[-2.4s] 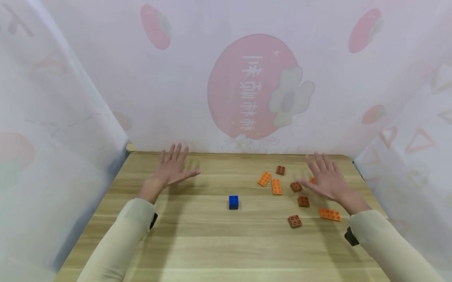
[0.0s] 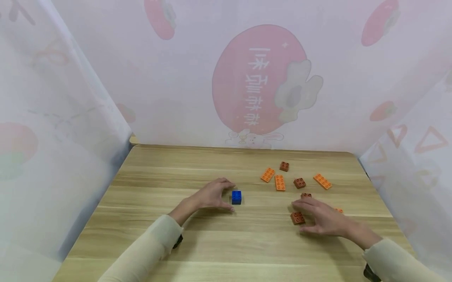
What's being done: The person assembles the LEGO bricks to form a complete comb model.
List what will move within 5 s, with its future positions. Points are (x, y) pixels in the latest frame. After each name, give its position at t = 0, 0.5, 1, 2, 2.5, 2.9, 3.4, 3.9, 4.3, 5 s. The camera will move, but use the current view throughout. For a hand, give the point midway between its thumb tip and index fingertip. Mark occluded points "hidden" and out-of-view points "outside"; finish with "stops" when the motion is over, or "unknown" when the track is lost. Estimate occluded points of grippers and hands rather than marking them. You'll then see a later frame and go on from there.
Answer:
brown square brick: (297, 219) (297, 219) (297, 218) (292, 211) (285, 207) (278, 203) (265, 195) (253, 191) (245, 190) (239, 192)
right hand: (286, 215) (285, 217) (286, 217) (282, 210) (275, 207) (268, 203) (255, 196) (242, 191) (235, 191) (228, 192)

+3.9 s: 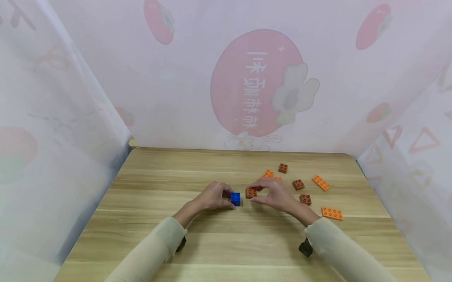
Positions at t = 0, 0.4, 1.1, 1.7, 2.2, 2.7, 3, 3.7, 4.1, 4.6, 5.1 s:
brown square brick: (251, 193) (243, 192) (238, 194) stops
right hand: (241, 193) (233, 193) (227, 194) (226, 194) (225, 195) (226, 195) (226, 195) (225, 195) (229, 194) (242, 186) (251, 179)

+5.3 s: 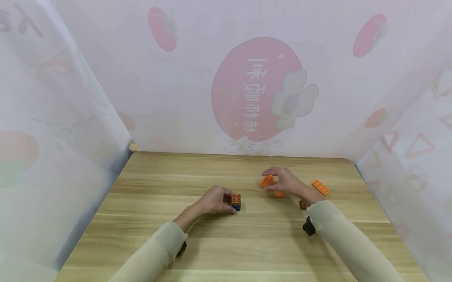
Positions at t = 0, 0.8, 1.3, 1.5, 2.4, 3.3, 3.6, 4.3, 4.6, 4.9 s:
orange rectangular plate: (267, 181) (266, 181) (267, 181) (266, 181) (265, 181) (265, 181) (263, 182) (258, 188) (254, 190) (250, 191)
right hand: (254, 181) (256, 180) (256, 181) (255, 181) (254, 182) (254, 181) (252, 183) (246, 189) (242, 191) (238, 192)

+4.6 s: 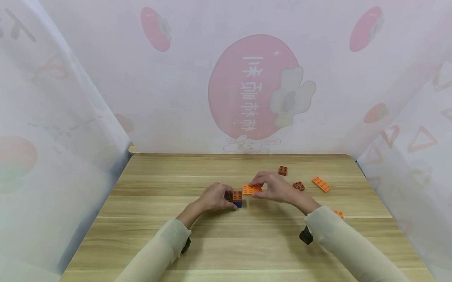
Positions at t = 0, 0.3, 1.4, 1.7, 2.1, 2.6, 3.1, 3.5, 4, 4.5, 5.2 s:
orange rectangular plate: (252, 190) (248, 191) (242, 193) stops
right hand: (241, 190) (238, 192) (231, 194) stops

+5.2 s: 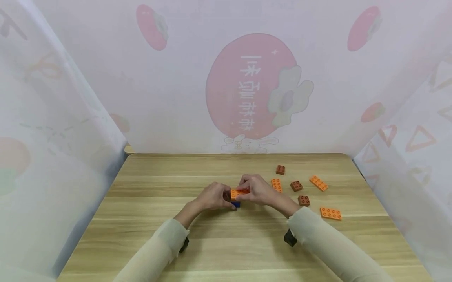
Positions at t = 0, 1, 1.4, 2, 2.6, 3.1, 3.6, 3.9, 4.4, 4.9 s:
right hand: (226, 193) (229, 193) (239, 192) (259, 191) (281, 194) (292, 197) (294, 199) (293, 200) (294, 200) (292, 197)

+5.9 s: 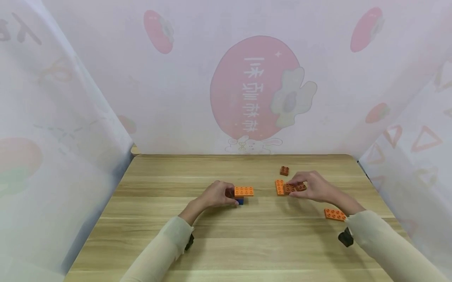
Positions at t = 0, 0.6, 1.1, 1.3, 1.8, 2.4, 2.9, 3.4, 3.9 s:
brown square brick: (289, 189) (277, 186) (266, 184) (263, 184) (254, 184) (246, 185) (242, 187) stops
right hand: (278, 189) (266, 186) (257, 185) (253, 185) (245, 186) (236, 187) (232, 188) stops

